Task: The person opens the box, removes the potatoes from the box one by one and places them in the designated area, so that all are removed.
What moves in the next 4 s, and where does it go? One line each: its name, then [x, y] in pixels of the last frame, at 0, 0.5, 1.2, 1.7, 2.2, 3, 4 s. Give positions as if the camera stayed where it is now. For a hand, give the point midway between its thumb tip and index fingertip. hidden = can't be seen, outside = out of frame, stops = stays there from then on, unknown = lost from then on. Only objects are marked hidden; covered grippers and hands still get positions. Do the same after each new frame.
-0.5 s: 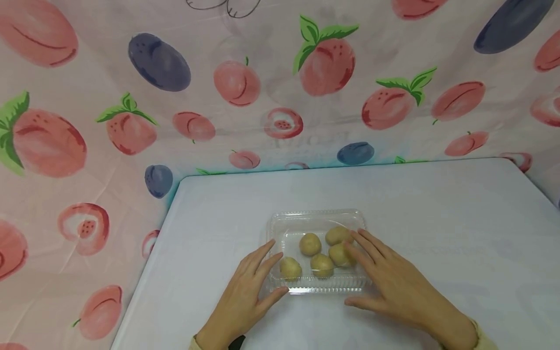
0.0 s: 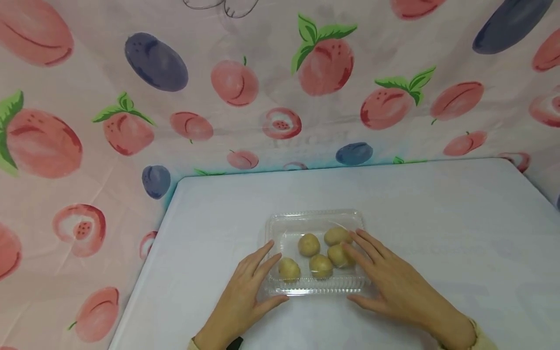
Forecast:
left hand: [287, 277] [286, 275] [283, 275] [283, 279] [278, 278] [273, 278] [271, 280]

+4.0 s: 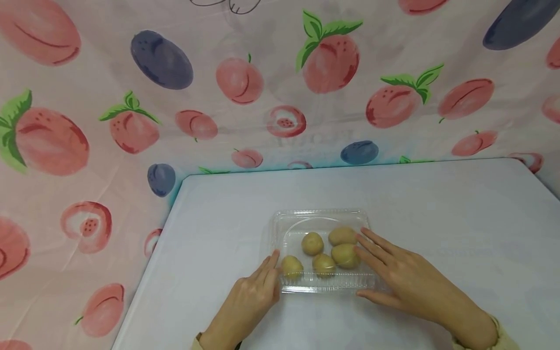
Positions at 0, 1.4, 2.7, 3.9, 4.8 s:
clear plastic box lid: [321, 248] [323, 241] [322, 223] [321, 196] [319, 175]
left hand: [274, 280] [274, 264] [272, 233] [266, 204] [272, 200]
right hand: [355, 269] [359, 261] [370, 231] [379, 197] [370, 197]

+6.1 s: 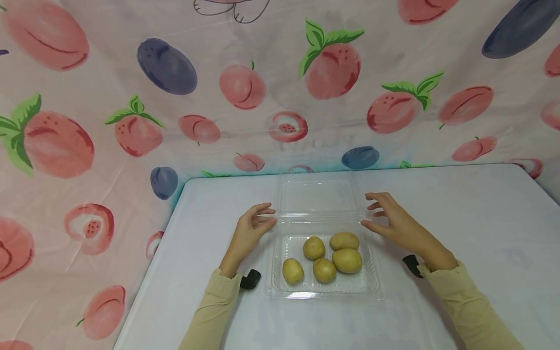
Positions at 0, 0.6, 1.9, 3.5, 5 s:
left hand: [275, 213] [270, 216] [271, 240] [274, 248] [274, 247]
right hand: [364, 210] [360, 214] [347, 234] [341, 240] [338, 248]

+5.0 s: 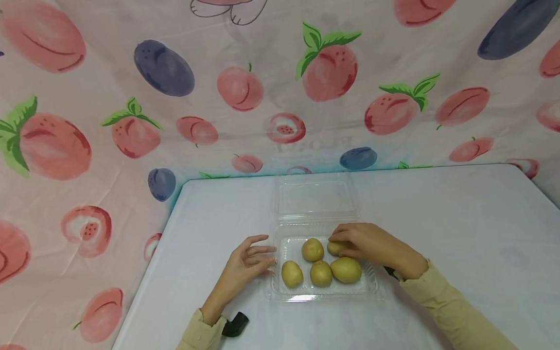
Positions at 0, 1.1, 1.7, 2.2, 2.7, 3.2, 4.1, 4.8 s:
slim oblong potato: [341, 247] [340, 244] [343, 237] [350, 231] [361, 226] [370, 224] [380, 218] [383, 219]
right hand: [336, 249] [335, 245] [338, 240] [344, 235] [357, 230] [365, 227] [374, 222] [377, 222]

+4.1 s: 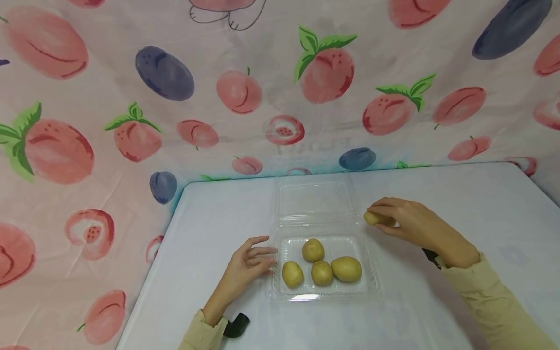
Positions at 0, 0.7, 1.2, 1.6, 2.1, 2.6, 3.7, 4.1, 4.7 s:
right hand: [373, 221] [376, 222] [378, 221] [378, 221] [377, 220] [373, 217] [357, 231] [352, 239] [344, 250]

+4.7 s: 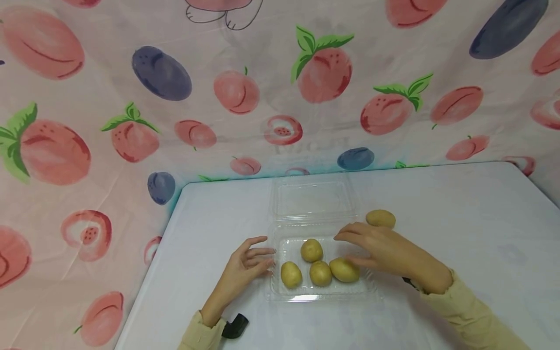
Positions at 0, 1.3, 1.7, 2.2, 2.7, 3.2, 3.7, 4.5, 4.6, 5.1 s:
large plump potato: [344, 270] [344, 270] [345, 269] [345, 268] [347, 265] [352, 254] [355, 244] [368, 236] [370, 235] [377, 233]
right hand: [342, 250] [336, 267] [337, 268] [338, 270] [340, 266] [345, 256] [349, 246] [362, 240] [363, 239] [370, 238]

